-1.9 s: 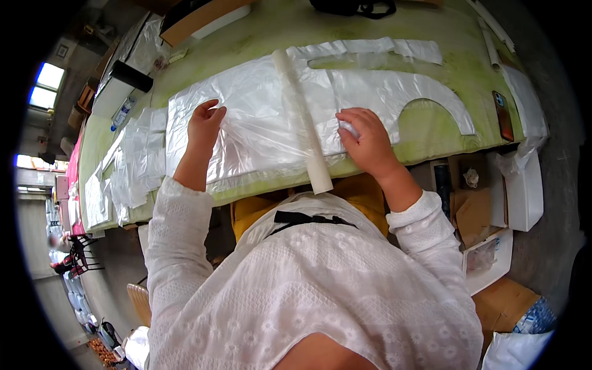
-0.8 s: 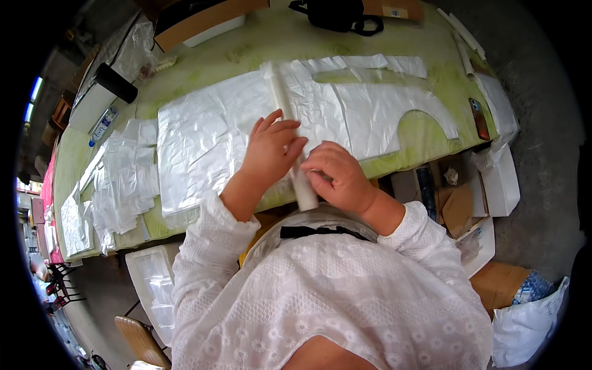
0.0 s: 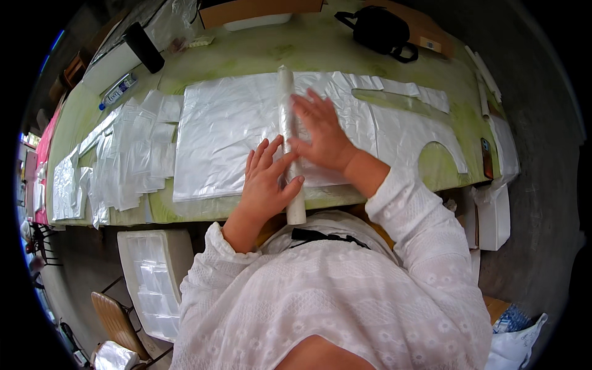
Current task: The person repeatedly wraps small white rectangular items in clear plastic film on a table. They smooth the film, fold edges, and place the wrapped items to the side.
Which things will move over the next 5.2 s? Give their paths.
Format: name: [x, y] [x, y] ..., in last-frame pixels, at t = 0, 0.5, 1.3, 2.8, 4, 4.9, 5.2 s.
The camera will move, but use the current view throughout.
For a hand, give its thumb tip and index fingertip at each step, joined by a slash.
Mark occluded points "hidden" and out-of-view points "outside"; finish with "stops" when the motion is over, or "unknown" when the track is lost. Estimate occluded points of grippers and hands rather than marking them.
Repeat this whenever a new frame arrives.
white foam rolling tube: [290, 143] [283, 145] [196, 148] [316, 153] [355, 128] stops
thin translucent plastic apron sheet: [250, 134] [242, 132] [194, 136] [276, 86] [307, 171] [307, 147] [313, 150]
left hand: [293, 178]/[292, 154] [296, 151]/[296, 145] [213, 159]/[199, 129] [297, 96]/[262, 72] [309, 205]/[314, 198] [304, 173]/[291, 143] [307, 186]/[303, 161]
right hand: [291, 142]/[292, 103] [274, 178]/[266, 167] [310, 223]/[304, 220] [347, 229]/[340, 191] [353, 179]/[350, 150] [322, 168]/[325, 158] [326, 179]/[325, 161]

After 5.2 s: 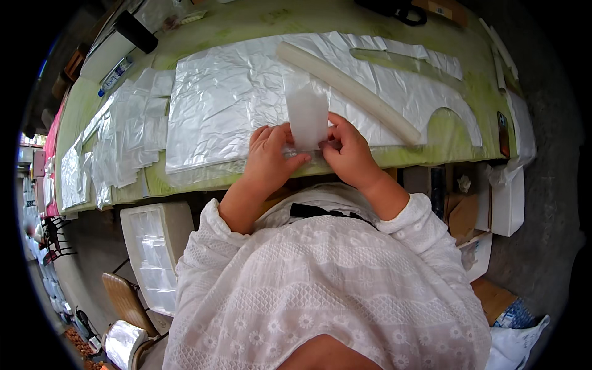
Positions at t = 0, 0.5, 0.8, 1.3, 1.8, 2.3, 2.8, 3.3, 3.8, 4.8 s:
thin translucent plastic apron sheet: [307, 113] [305, 114] [302, 116] [295, 135] [307, 149] [308, 131] [305, 123] [304, 127] [316, 145] [319, 124]
left hand: [302, 152]/[296, 125] [298, 139]/[289, 142] [311, 153]/[307, 121] [280, 159]/[268, 137] [296, 149]/[304, 129] [306, 106]/[305, 83] [296, 163]/[288, 121] [310, 158]/[297, 114] [310, 183]/[318, 140] [317, 139]/[316, 112]
right hand: [322, 144]/[320, 124] [319, 133]/[325, 133] [314, 126]/[320, 126] [329, 152]/[327, 145] [318, 158]/[310, 137] [313, 152]/[309, 145] [311, 144]/[315, 144] [313, 133]/[318, 117] [329, 173]/[326, 153] [326, 129]/[333, 121]

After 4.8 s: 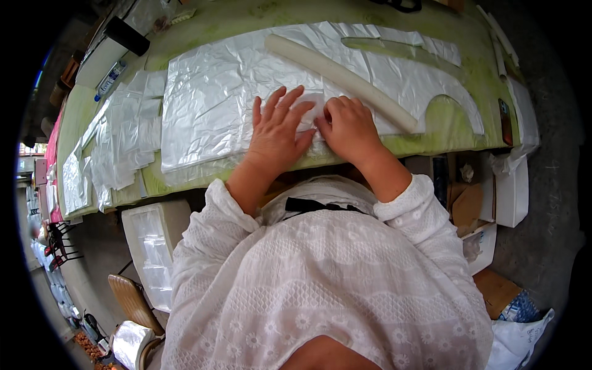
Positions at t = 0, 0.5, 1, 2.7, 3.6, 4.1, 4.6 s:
white foam rolling tube: [344, 79] [344, 79] [344, 79] [337, 97] stops
thin translucent plastic apron sheet: [313, 116] [308, 116] [291, 179] hidden hidden hidden hidden
thin translucent plastic apron sheet: hidden hidden hidden [318, 88] [374, 95] [272, 94] [278, 91]
left hand: [311, 130]/[309, 103] [291, 188]/[286, 166] [284, 177]/[278, 160] [352, 124]/[362, 102] [411, 100]/[399, 96] [225, 75]/[228, 75] [294, 80]/[293, 62]
right hand: [320, 120]/[327, 111] [323, 119]/[316, 96] [309, 165]/[302, 145] [385, 147]/[390, 127] [436, 105]/[442, 101] [371, 148]/[377, 128] [340, 167]/[338, 152]

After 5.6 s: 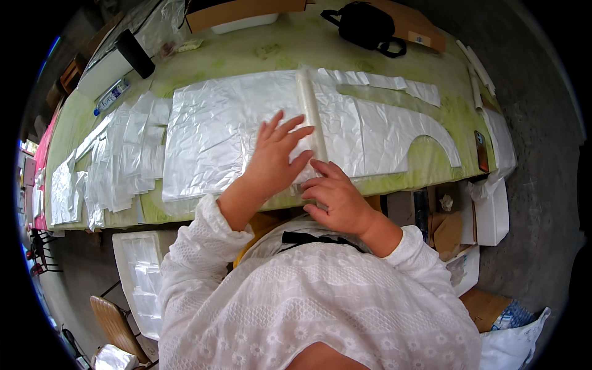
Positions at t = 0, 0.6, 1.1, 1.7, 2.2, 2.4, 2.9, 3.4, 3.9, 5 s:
white foam rolling tube: [314, 137] [278, 149] [277, 148] [241, 150] [189, 153] [175, 154] [185, 149] [279, 147] [292, 150] [343, 115]
thin translucent plastic apron sheet: [259, 131] [240, 135] [230, 138] [216, 137] [184, 139] [176, 135] [182, 123] [268, 118] [257, 88] [284, 155]
left hand: [309, 156]/[312, 132] [290, 167]/[287, 139] [277, 157]/[263, 128] [252, 173]/[257, 156] [191, 180]/[192, 155] [186, 168]/[177, 141] [192, 147]/[171, 122] [294, 147]/[258, 114] [284, 110]/[249, 82] [285, 190]/[291, 182]
right hand: [311, 209]/[309, 200] [322, 137]/[321, 113] [270, 170]/[259, 151] [295, 200]/[288, 195] [295, 198]/[290, 193] [295, 199]/[290, 195] [297, 200]/[292, 191] [294, 201]/[306, 162] [313, 211]/[320, 169] [378, 156]/[379, 131]

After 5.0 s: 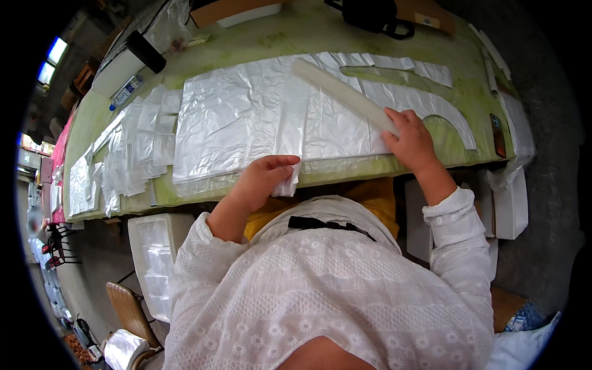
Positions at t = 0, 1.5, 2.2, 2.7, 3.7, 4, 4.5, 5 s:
thin translucent plastic apron sheet: [290, 137] [305, 136] [309, 157] [311, 139] [298, 181] [283, 205] [149, 121] hidden
left hand: [290, 171]/[298, 164] [313, 160]/[299, 117] [298, 183]/[309, 155] [295, 148]/[293, 145] [296, 206]/[290, 198] [277, 201]/[268, 187] [164, 123]/[153, 105] [173, 128]/[174, 122]
right hand: [387, 136]/[386, 111] [304, 128]/[311, 123] [330, 165]/[319, 154] [317, 148]/[327, 149] [309, 188]/[303, 164] [308, 196]/[303, 176] [308, 186]/[304, 178] [309, 186]/[306, 180]

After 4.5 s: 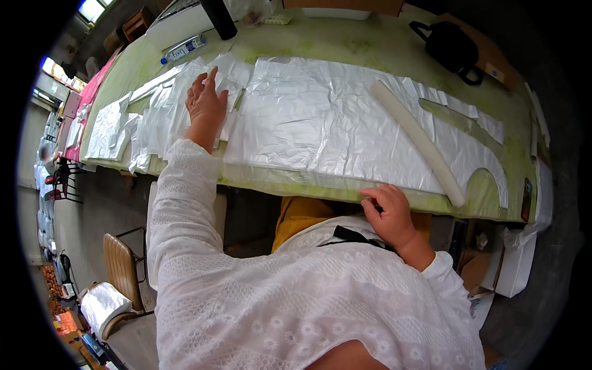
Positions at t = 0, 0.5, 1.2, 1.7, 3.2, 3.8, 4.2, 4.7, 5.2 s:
white foam rolling tube: [421, 139] [421, 139] [414, 151] [421, 154] [421, 154] [421, 154] [421, 154] [414, 153] [374, 143]
thin translucent plastic apron sheet: hidden hidden [365, 131] [365, 131] [424, 155] [419, 138] [372, 133] [356, 127] [331, 121]
left hand: [227, 92]/[220, 70] [235, 100]/[236, 95] [396, 162]/[410, 146] [444, 183]/[453, 169] [442, 160]/[437, 162] [406, 110]/[402, 106] [336, 123]/[341, 99] [381, 161]/[387, 133] [386, 156]/[388, 141]
right hand: [365, 204]/[364, 195] [367, 205]/[367, 198] [404, 188]/[415, 165] [428, 196]/[432, 193] [455, 168]/[461, 158] [462, 160]/[481, 151] [473, 162]/[480, 156] [400, 190]/[401, 178] [396, 180]/[397, 172]

